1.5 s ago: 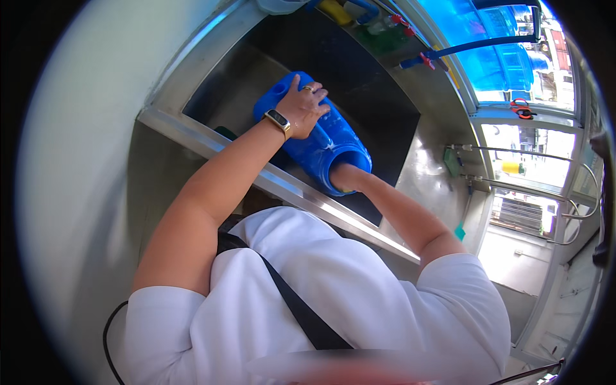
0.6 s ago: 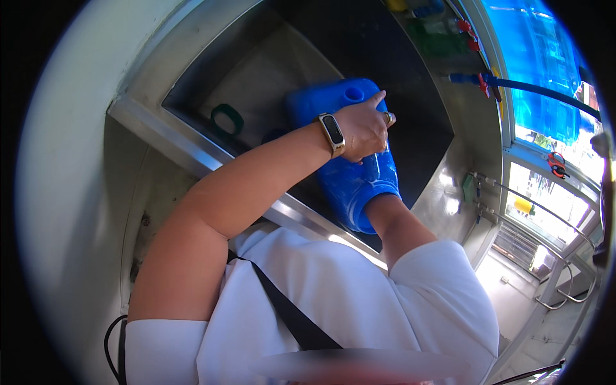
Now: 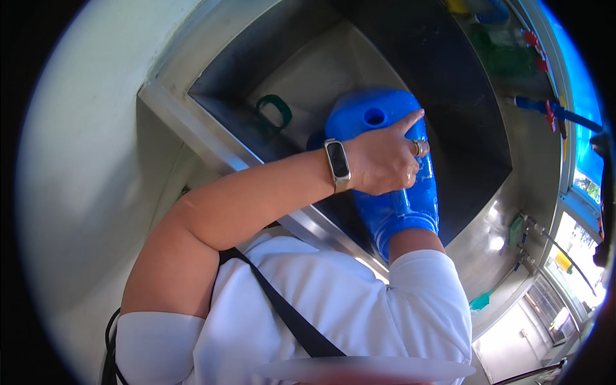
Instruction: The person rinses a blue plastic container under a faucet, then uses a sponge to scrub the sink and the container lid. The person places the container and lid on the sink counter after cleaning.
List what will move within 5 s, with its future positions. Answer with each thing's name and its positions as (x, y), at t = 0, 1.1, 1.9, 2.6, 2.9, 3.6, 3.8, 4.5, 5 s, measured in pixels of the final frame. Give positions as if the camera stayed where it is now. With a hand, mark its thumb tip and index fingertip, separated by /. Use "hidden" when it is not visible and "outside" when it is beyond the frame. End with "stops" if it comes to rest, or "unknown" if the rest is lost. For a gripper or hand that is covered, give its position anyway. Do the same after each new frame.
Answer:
blue plastic water container: (383, 168) (388, 179) (384, 176) (377, 178) (378, 174) (378, 175) (373, 148) (342, 105) (360, 112)
yellow sponge with dark scouring side: hidden hidden hidden hidden hidden hidden (454, 197) outside outside
left hand: (399, 171)/(392, 176) (383, 170)/(386, 171) (377, 171)/(383, 168) (365, 168)/(366, 166) (363, 173)/(367, 172) (363, 168)/(365, 156) (364, 136)/(359, 116) (337, 98)/(330, 75) (348, 103)/(347, 69)

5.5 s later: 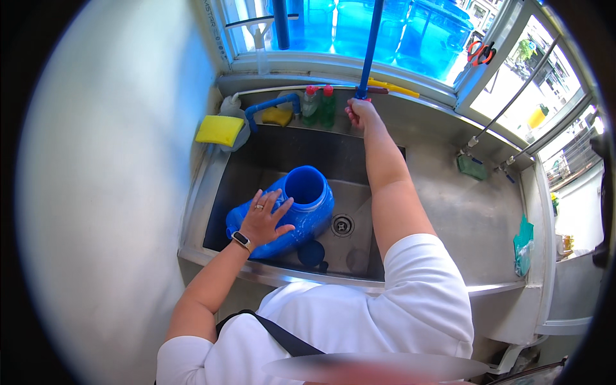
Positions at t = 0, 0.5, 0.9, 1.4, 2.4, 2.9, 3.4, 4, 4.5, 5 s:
blue plastic water container: (284, 214) (283, 214) (284, 200) (283, 197) (299, 210) (295, 205) (285, 203) (285, 203) (285, 205) (282, 210)
left hand: (293, 227)/(292, 199) (333, 187)/(315, 185) (296, 157)/(296, 157) (239, 204)/(219, 209) (311, 164)/(311, 155) (312, 164)/(306, 159) (306, 169)/(299, 158) (303, 169)/(296, 158) (301, 168)/(298, 160) (312, 171)/(307, 162)
right hand: (348, 100)/(346, 106) (311, 129)/(309, 135) (278, 130)/(283, 136) (277, 145)/(282, 150) (292, 154)/(293, 152) (298, 143)/(301, 141) (299, 144)/(302, 142) (301, 150)/(302, 147) (295, 150)/(298, 148) (300, 151)/(304, 150)

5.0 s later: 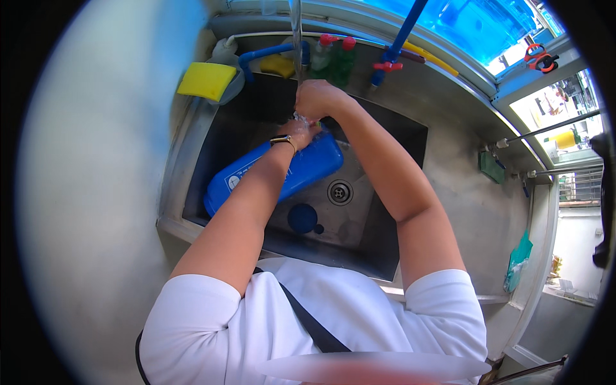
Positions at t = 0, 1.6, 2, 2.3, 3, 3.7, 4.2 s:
blue plastic water container: (275, 173) (268, 171) (279, 164) (301, 151) (328, 149) (313, 157) (271, 162)
left hand: (315, 132)/(311, 120) (217, 193)/(208, 184) (228, 182)/(211, 168) (262, 129)/(243, 111) (332, 112)/(299, 102) (328, 108)/(305, 92) (294, 150)/(287, 112)
right hand: (303, 111)/(307, 111) (283, 101)/(281, 97) (284, 101)/(282, 97) (287, 96)/(287, 90) (287, 73)/(288, 69) (294, 69)/(303, 68) (284, 83)/(282, 90)

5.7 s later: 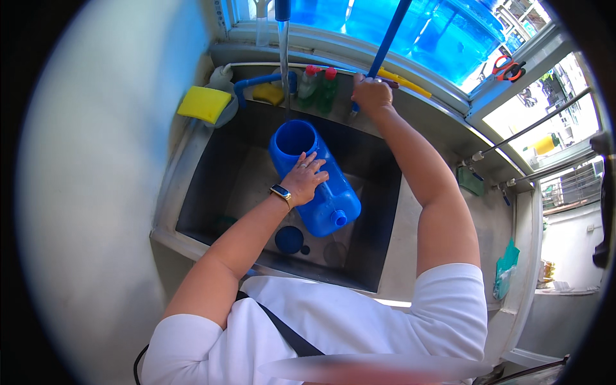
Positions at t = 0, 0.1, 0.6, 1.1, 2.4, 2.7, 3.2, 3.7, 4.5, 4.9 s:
blue plastic water container: (316, 180) (314, 179) (314, 180) (321, 186) (297, 201) (306, 188) (305, 153) (287, 185) (294, 195) (304, 171)
left hand: (313, 182)/(325, 177) (311, 182)/(324, 177) (310, 180)/(322, 166) (252, 169)/(245, 160) (221, 178)/(229, 174) (195, 171)/(235, 189) (173, 176)/(204, 150) (191, 168)/(217, 169) (229, 177)/(218, 182) (324, 145)/(270, 86)
right hand: (357, 91)/(361, 82) (355, 89)/(356, 83) (349, 105)/(361, 90) (313, 156)/(332, 140) (377, 187)/(369, 179) (398, 195)/(397, 157) (455, 198)/(417, 164) (366, 181)/(359, 188) (375, 192)/(368, 186) (372, 185)/(360, 176)

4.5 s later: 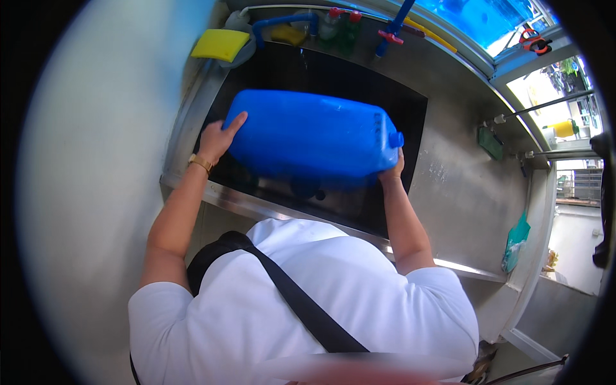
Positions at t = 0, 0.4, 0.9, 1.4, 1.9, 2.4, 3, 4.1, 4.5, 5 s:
blue plastic water container: (313, 135) (326, 107) (321, 102) (295, 112) (293, 129) stops
left hand: (246, 112)/(234, 121) (358, 63)/(300, 10) (412, 62)/outside (231, 104)/(214, 104) (279, 136)/(263, 112) (277, 139)/(264, 117) (276, 135)/(264, 113) (279, 136)/(267, 113) (278, 134)/(266, 112) (288, 133)/(275, 108)
right hand: (395, 139)/(388, 133) (393, 132)/(380, 122) (388, 127)/(375, 116) (366, 82)/(357, 92) (351, 46)/(346, 55) (381, 32)/(381, 41) (398, 26)/(385, 47) (401, 28)/(386, 41) (405, 31)/(385, 39) (412, 41)/(387, 33)

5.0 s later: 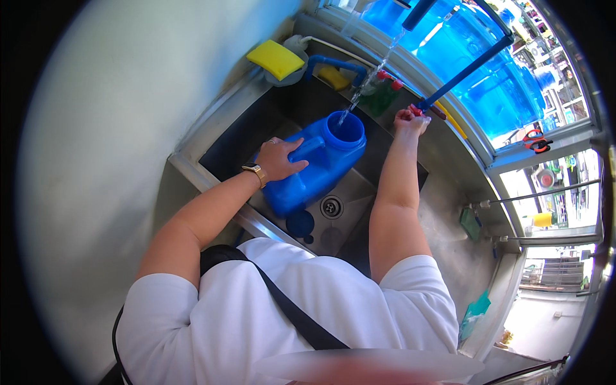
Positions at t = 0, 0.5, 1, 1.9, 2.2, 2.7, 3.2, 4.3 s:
blue plastic water container: (311, 164) (338, 176) (360, 155) (328, 171) (356, 177) (364, 142) (327, 160) (329, 168)
left hand: (305, 165)/(300, 138) (341, 190)/(341, 170) (237, 115)/(260, 126) (251, 122)/(273, 137) (254, 131)/(286, 155) (251, 124)/(278, 130) (256, 121)/(262, 140) (297, 129)/(276, 112)
right hand: (433, 119)/(414, 106) (361, 137)/(361, 153) (451, 181)/(438, 163) (405, 188)/(398, 179) (443, 203)/(445, 174) (482, 201)/(457, 168) (377, 160)/(371, 172) (396, 198)/(378, 188)

